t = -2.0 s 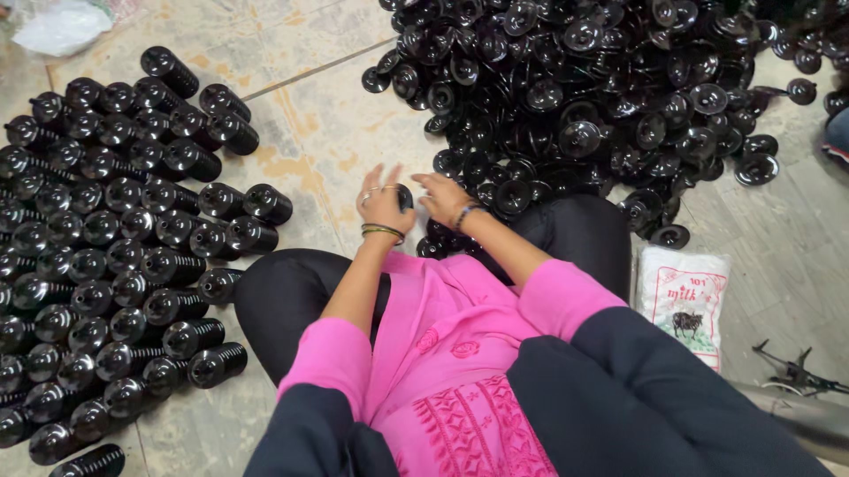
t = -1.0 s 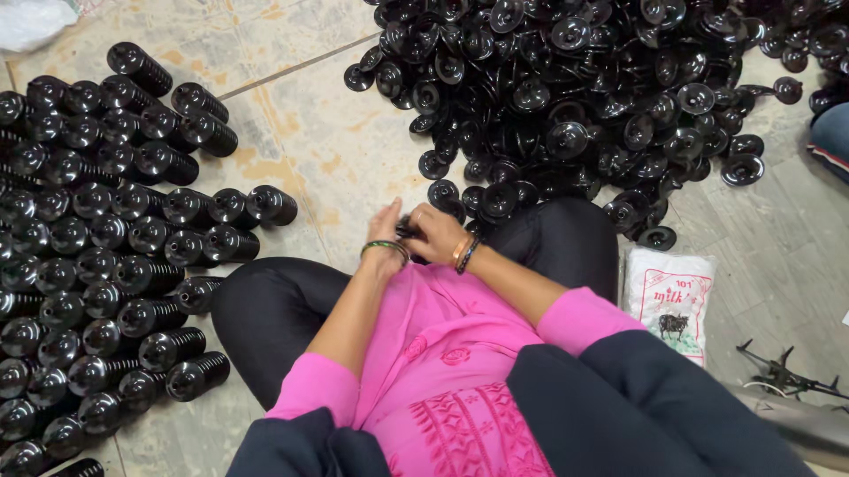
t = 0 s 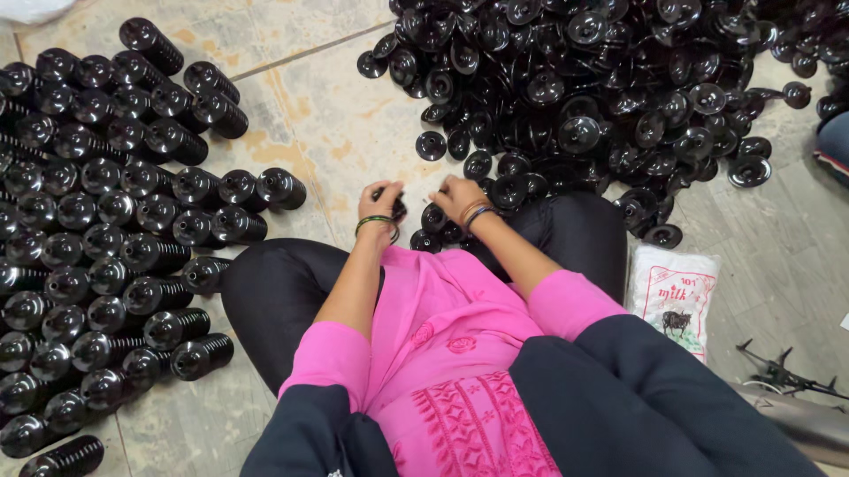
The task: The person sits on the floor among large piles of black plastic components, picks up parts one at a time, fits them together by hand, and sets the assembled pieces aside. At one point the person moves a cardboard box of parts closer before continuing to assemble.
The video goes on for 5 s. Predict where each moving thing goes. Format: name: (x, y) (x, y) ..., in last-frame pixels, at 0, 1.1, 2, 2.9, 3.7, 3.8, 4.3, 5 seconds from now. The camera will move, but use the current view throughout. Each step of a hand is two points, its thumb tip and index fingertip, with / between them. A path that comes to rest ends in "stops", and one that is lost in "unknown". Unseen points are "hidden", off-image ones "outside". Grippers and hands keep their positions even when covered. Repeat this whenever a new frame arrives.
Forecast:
stack of black plastic discs: (393, 205) (400, 207) (392, 202) (410, 204) (410, 200) (410, 203) (396, 202) (395, 198)
black plastic disc: hidden hidden hidden hidden (449, 146) (449, 146) (447, 147) (435, 164)
left hand: (404, 179)/(393, 178) (407, 181)/(393, 184) (389, 172)/(384, 177) (424, 190)/(419, 181) (405, 176)/(406, 176) (410, 183)/(408, 179) (399, 178)/(386, 184) (401, 176)/(387, 182)
right hand: (422, 199)/(436, 193) (436, 193)/(435, 189) (451, 161)/(451, 155) (423, 196)/(415, 188) (420, 198)/(414, 181) (422, 194)/(415, 179) (442, 141)/(451, 123) (433, 164)/(436, 156)

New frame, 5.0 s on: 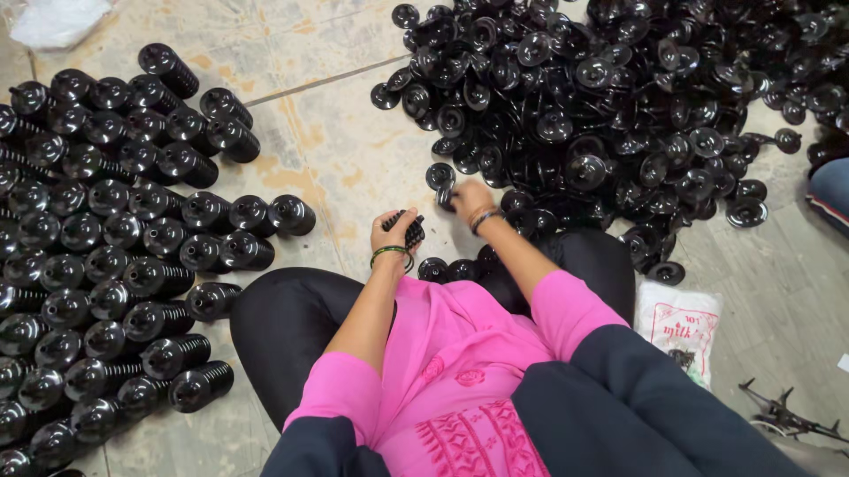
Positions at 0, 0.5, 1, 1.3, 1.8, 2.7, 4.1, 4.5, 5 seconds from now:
stack of black plastic discs: (406, 229) (407, 231) (411, 233) (411, 231) (423, 231) (418, 228) (437, 212) (395, 210) (342, 206)
black plastic disc: (439, 176) (431, 172) (430, 173) (449, 203) (440, 227) hidden hidden hidden hidden
left hand: (414, 209)/(399, 212) (415, 211)/(400, 215) (418, 211)/(403, 216) (413, 207)/(403, 213) (433, 222)/(419, 215) (418, 208)/(408, 208) (445, 225)/(431, 183) (388, 197)/(388, 188) (354, 189)/(346, 160)
right hand: (445, 197)/(448, 189) (435, 171)/(424, 161) (434, 168)/(428, 165) (444, 197)/(442, 192) (444, 216)/(442, 218) (460, 212)/(460, 198) (442, 218)/(438, 194) (583, 187)/(603, 166) (505, 184)/(524, 130)

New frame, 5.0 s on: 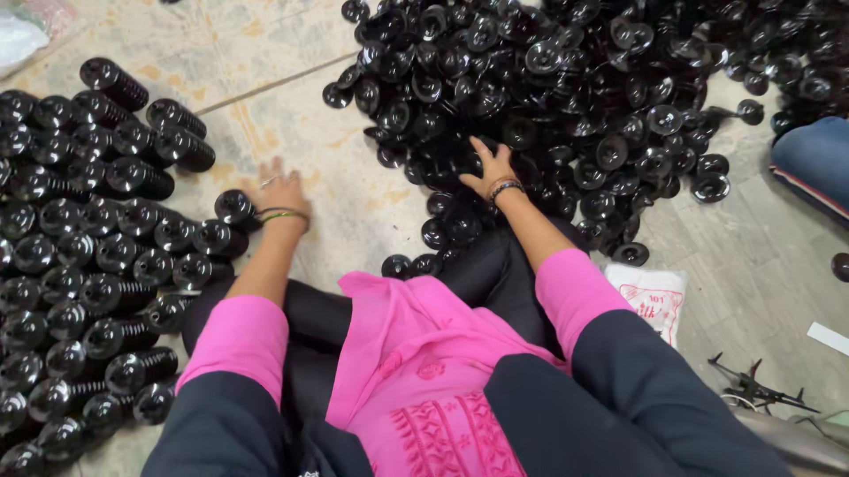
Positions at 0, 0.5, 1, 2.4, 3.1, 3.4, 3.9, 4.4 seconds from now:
stack of black plastic discs: (297, 209) (241, 209) stops
stack of black plastic discs: hidden (404, 263) hidden (388, 246) (381, 232) (381, 233) (379, 233) (369, 227)
left hand: (304, 192)/(294, 163) (400, 268)/(391, 248) (389, 299)/(383, 295) (393, 227)/(388, 215) (371, 206)/(384, 206) (376, 210)/(384, 208) (396, 224)/(383, 210) (356, 198)/(366, 204)
right hand: (456, 177)/(469, 120) (405, 250)/(402, 239) (388, 259)/(375, 250) (380, 220)/(382, 226) (391, 230)/(388, 214) (394, 231)/(385, 207) (382, 224)/(386, 234) (400, 185)/(404, 165)

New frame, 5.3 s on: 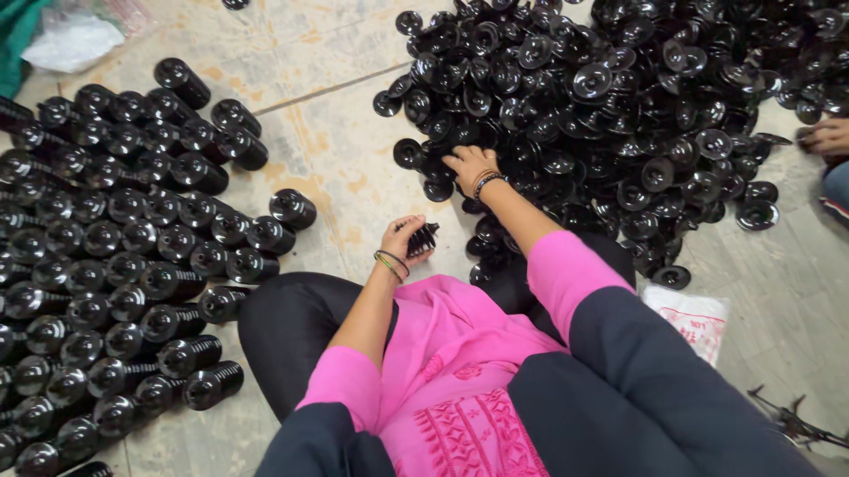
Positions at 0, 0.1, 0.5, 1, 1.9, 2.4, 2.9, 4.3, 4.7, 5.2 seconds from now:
stack of black plastic discs: (421, 238) (420, 238) (425, 238) (422, 226) (427, 242) (393, 234) (395, 227) (373, 211) (285, 212) (287, 214)
left hand: (422, 216)/(414, 218) (420, 215)/(415, 216) (429, 215)/(419, 216) (418, 211)/(415, 208) (440, 239)/(427, 221) (399, 217)/(392, 213) (402, 215)/(393, 210) (352, 210)/(361, 226) (328, 204)/(343, 203) (395, 218)/(393, 220)
right hand: (453, 172)/(435, 148) (454, 180)/(449, 160) (481, 205)/(487, 178) (437, 228)/(441, 200) (463, 237)/(457, 231) (438, 161)/(428, 144) (430, 215)/(421, 202) (356, 216)/(369, 176) (263, 219)/(271, 184) (377, 27)/outside

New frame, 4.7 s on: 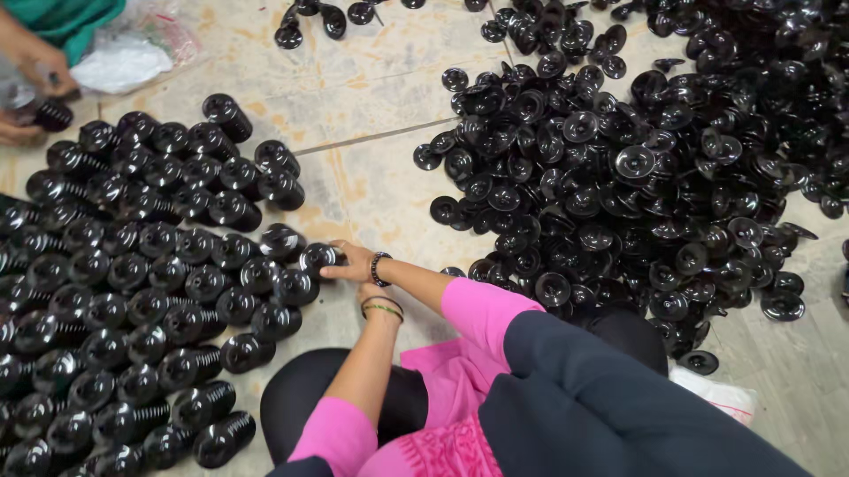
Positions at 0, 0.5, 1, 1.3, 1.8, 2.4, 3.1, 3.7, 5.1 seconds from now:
crumpled white plastic bag: hidden hidden hidden (273, 100) (273, 100) (453, 196) (291, 224) (194, 171) hidden
left hand: (366, 258)/(378, 255) (427, 273)/(423, 273) (435, 286)/(423, 284) (438, 286)/(422, 286) (432, 272)/(406, 273) (431, 266)/(408, 265) (443, 271)/(423, 269) (447, 274)/(432, 272) (437, 270)/(421, 262)
right hand: (307, 277)/(313, 236) (432, 89)/(439, 47) (450, 128)/(452, 102) (468, 206)/(466, 181) (393, 175)/(396, 137) (427, 184)/(439, 186) (287, 206)/(263, 203) (173, 173)/(156, 162) (440, 269)/(430, 246)

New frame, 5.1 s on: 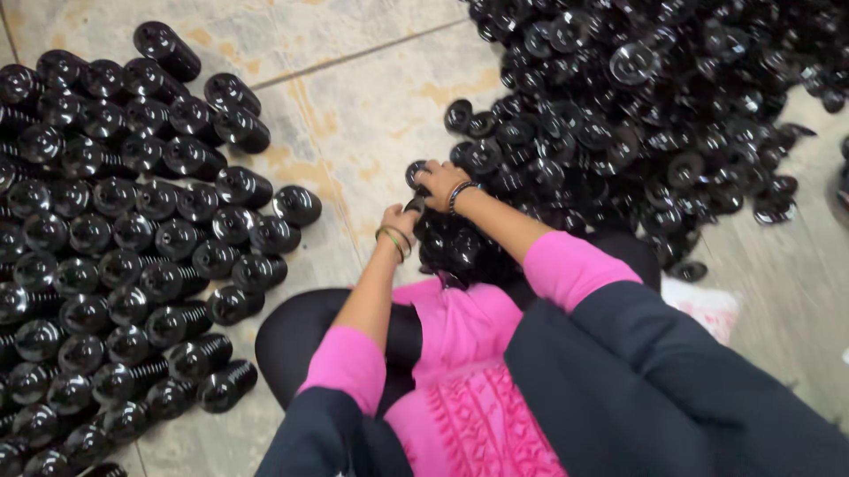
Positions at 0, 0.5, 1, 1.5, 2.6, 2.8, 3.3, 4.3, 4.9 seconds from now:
small stack of black plastic discs: (413, 208) (467, 294) (409, 289) (460, 284) (632, 157) (624, 151) (646, 136) hidden hidden
cardboard box of bagged parts: hidden hidden hidden (782, 191) outside outside outside (689, 425) outside
left hand: (421, 204)/(405, 198) (463, 269)/(482, 281) (398, 255)/(405, 260) (413, 238)/(454, 245) (725, 70)/(650, 137) (732, 96)/(667, 127) (727, 76)/(710, 84) outside outside
right hand: (424, 203)/(412, 179) (454, 322)/(456, 268) (453, 219)/(435, 205) (467, 302)/(468, 275) (731, 191)/(677, 182) (750, 182)/(689, 162) (772, 205)/(723, 149) (455, 238)/(417, 206) (245, 284)/(167, 319)

